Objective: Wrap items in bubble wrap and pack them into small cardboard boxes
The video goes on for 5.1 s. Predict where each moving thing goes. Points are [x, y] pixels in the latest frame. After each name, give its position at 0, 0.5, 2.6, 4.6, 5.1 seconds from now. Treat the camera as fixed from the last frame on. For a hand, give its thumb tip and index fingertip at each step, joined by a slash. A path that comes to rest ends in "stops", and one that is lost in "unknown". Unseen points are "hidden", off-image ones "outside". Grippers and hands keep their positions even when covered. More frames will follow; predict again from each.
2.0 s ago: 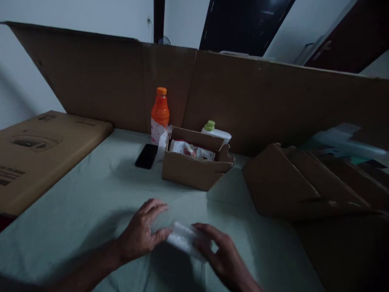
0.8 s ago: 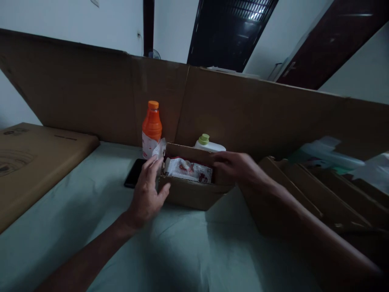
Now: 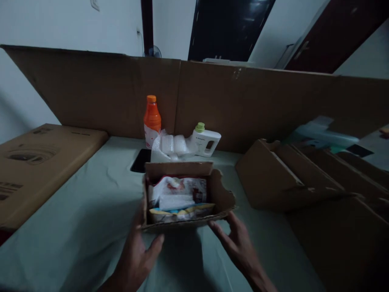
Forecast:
small cardboard box with snack packets: [185, 199] [172, 194] [84, 128] stops
small cardboard box with white product carton: [270, 177] [270, 177] [270, 177] hidden [162, 199]
bubble wrap sheet: [181, 145] [181, 145] [181, 145] [181, 145] [211, 180]
left hand: [161, 228]/[153, 197] [145, 240]/[125, 188] [126, 217]/[132, 204] unknown
right hand: [212, 217]/[211, 208] [198, 216]/[202, 198] unknown

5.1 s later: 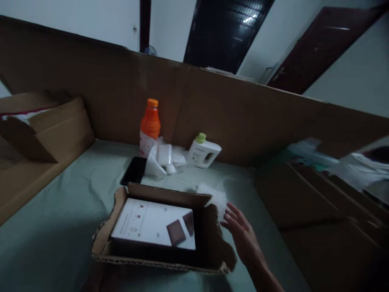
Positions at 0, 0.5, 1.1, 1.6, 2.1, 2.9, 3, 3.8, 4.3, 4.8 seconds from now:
small cardboard box with white product carton: [161, 230] [158, 233] [181, 201] stops
bubble wrap sheet: [213, 200] [220, 216] [213, 210] [280, 264] outside outside outside outside [214, 283] [215, 286]
bubble wrap sheet: hidden hidden hidden [241, 233] [241, 233] [268, 225] [246, 219] [246, 219] hidden hidden
left hand: [123, 242]/[122, 228] [133, 249]/[127, 227] [143, 237]/[134, 215] [177, 287]/[173, 264] [186, 289]/[179, 260] [187, 290]/[181, 260] [184, 289]/[178, 260] [227, 265]/[221, 247] [203, 253]/[207, 225] outside/[200, 291]
right hand: [227, 212]/[226, 202] [198, 281]/[198, 237] [220, 214]/[212, 207] [287, 281]/[274, 270] outside [284, 233]/[281, 233] [264, 267]/[260, 271] outside/[234, 269] [223, 277]/[231, 246] outside/[221, 289]

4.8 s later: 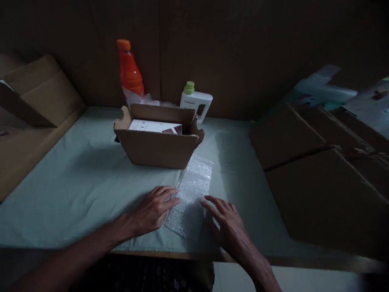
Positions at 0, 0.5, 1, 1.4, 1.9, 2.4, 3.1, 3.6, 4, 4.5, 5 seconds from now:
bubble wrap sheet: [191, 197] [191, 194] [192, 196] [193, 191] [193, 192] [193, 189] [187, 195] [182, 211] [193, 168] [189, 128] [190, 133]
left hand: [164, 206]/[181, 202] [160, 212]/[182, 199] [176, 205]/[182, 205] [176, 195]/[182, 190] [182, 209]/[189, 203] [184, 196]/[188, 186] [179, 197]/[181, 185] [177, 210]/[181, 198] [144, 174]/[142, 151] [132, 136]/[133, 135] [132, 134]/[133, 134]
right hand: [210, 214]/[199, 202] [192, 218]/[183, 215] [202, 215]/[191, 211] [194, 230]/[186, 226] [200, 215]/[193, 215] [198, 214]/[192, 206] [194, 208]/[189, 201] [189, 218]/[186, 204] [199, 176]/[197, 174] [192, 121]/[194, 123] [187, 125]/[187, 126]

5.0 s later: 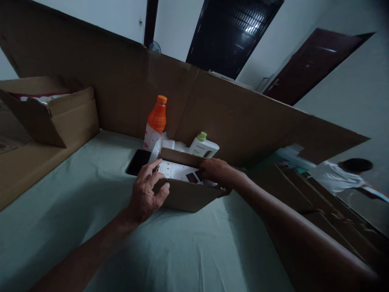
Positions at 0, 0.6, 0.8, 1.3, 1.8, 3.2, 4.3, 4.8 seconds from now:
small cardboard box with white product carton: [187, 182] [187, 182] [189, 179] [198, 207] [145, 205] outside hidden outside
bubble wrap sheet: [210, 182] [207, 176] [206, 175] [215, 198] [169, 188] hidden hidden hidden
small cardboard box with purple-striped white packs: [335, 272] [335, 272] hidden hidden hidden hidden outside outside
left hand: [167, 181]/[167, 181] [164, 182]/[165, 166] [158, 189]/[150, 166] [169, 241]/[157, 205] [105, 256]/[96, 230] outside unknown
right hand: [207, 173]/[204, 173] [226, 170]/[220, 170] [218, 196]/[218, 188] [215, 225]/[214, 221] unknown

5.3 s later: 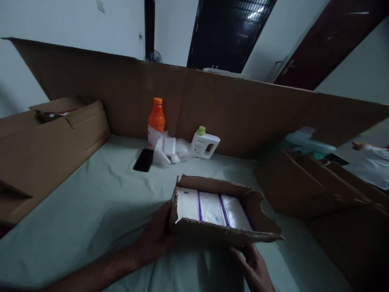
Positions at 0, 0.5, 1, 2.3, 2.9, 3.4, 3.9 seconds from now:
small cardboard box with purple-striped white packs: [219, 215] [206, 174] [206, 173] [203, 173] stops
long bubble wrap strip: [160, 154] [160, 154] [161, 151] [184, 230] [189, 230] [189, 229] [195, 230]
left hand: [179, 236]/[179, 204] [158, 177]/[163, 169] [158, 162]/[161, 162] [153, 215]/[162, 209] [161, 245]/[167, 221] [159, 208]/[164, 210] [168, 244]/[174, 217]
right hand: [231, 245]/[230, 236] [212, 196]/[215, 190] [215, 197]/[217, 190] [216, 225]/[214, 218] [219, 243]/[213, 226] [218, 223]/[215, 226] [221, 244]/[216, 226]

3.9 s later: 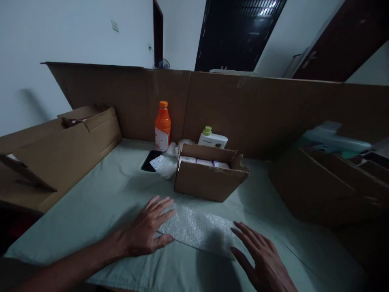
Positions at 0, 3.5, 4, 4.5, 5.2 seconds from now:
small cardboard box with purple-striped white packs: [210, 173] [223, 151] [101, 168] [121, 143] [120, 135]
long bubble wrap strip: [199, 230] [217, 144] [96, 163] [119, 136] [120, 128]
left hand: [172, 242]/[179, 216] [190, 167]/[171, 136] [82, 196]/[59, 178] [112, 166]/[103, 156] [123, 170]/[124, 164]
right hand: [228, 248]/[222, 228] [232, 175]/[237, 171] [125, 164]/[128, 153] [118, 168]/[129, 151] [117, 156]/[129, 142]

